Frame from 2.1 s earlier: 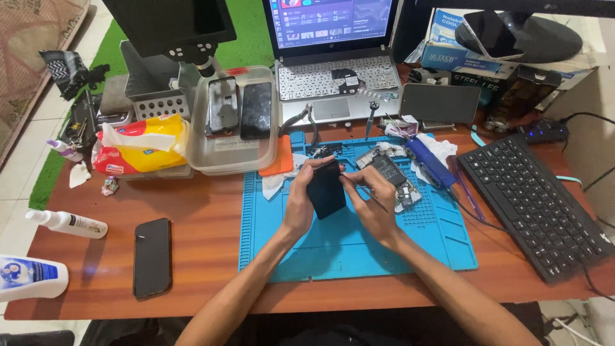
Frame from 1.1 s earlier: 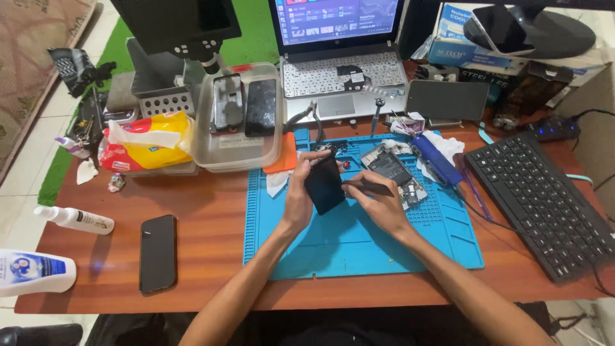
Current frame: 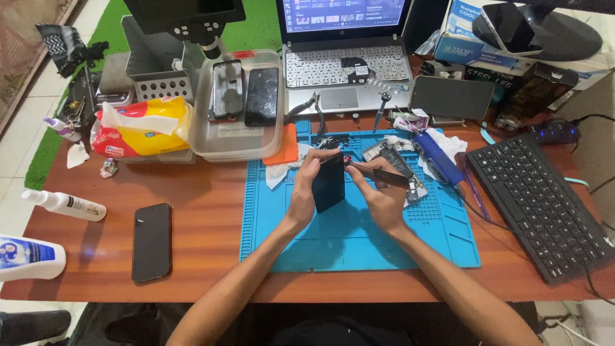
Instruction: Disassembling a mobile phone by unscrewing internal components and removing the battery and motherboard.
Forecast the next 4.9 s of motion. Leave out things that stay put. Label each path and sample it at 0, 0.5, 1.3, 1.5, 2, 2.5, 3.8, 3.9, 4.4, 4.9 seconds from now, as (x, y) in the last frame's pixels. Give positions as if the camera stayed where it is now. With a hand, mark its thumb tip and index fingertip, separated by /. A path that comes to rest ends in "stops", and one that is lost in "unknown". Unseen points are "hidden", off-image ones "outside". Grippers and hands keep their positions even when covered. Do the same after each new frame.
thin dark pry card: (383, 177) (384, 177) (380, 181) (379, 185) (372, 189) (372, 182) (387, 178) (386, 178) (388, 179) (381, 185)
right hand: (345, 167)/(350, 165) (345, 166)/(352, 165) (345, 167)/(349, 166) (344, 168)/(347, 167) (342, 177)/(343, 178) (342, 181)/(345, 184) (349, 169)/(351, 169) stops

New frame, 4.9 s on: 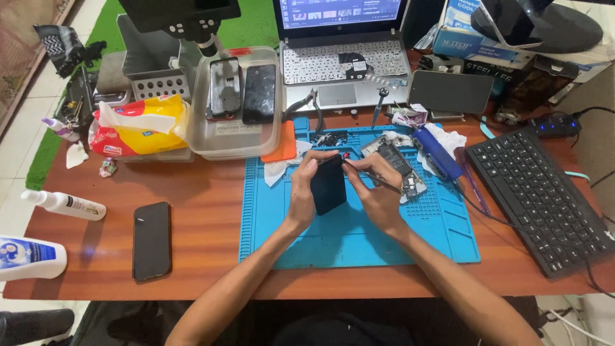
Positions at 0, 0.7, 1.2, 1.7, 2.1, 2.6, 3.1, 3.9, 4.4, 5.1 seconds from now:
black smartphone screen assembly: (329, 185) (323, 183) (326, 192) (326, 201) (325, 200) (336, 188) (335, 178) (328, 179) (330, 184) (334, 201)
thin dark pry card: (379, 181) (375, 171) (368, 165) (364, 170) (364, 169) (376, 158) (383, 152) (374, 163) (379, 161) (380, 163)
left hand: (305, 157)/(337, 152) (298, 150)/(332, 149) (311, 150)/(324, 153) (318, 154)/(328, 161) (319, 154)/(329, 162) (315, 149)/(336, 156) (317, 147)/(347, 135) (310, 145)/(340, 135) (316, 148)/(349, 143) (338, 165)/(362, 184)
right hand: (345, 164)/(346, 164) (338, 172)/(345, 177) (344, 179)/(353, 187) (340, 187)/(345, 192) (340, 186)/(348, 192) (349, 169)/(351, 171) (355, 159)/(356, 161) (354, 162)/(357, 165) (357, 161)/(359, 163) (360, 166)/(361, 166)

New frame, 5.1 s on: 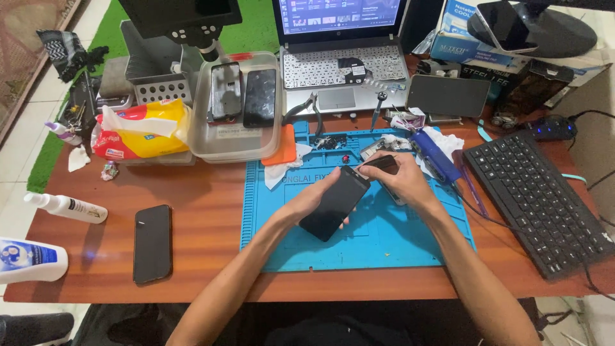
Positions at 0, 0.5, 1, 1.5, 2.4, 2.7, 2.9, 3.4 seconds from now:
left hand: (337, 168)/(362, 187) (347, 174)/(361, 192) (359, 181)/(359, 196) (350, 173)/(357, 194) (360, 176)/(358, 190) (351, 178)/(350, 187) (351, 178)/(350, 188) (338, 177)/(343, 188)
right hand: (359, 169)/(360, 169) (355, 175)/(357, 176) (352, 178)/(354, 179) (356, 170)/(356, 172) (353, 175)/(354, 175) stops

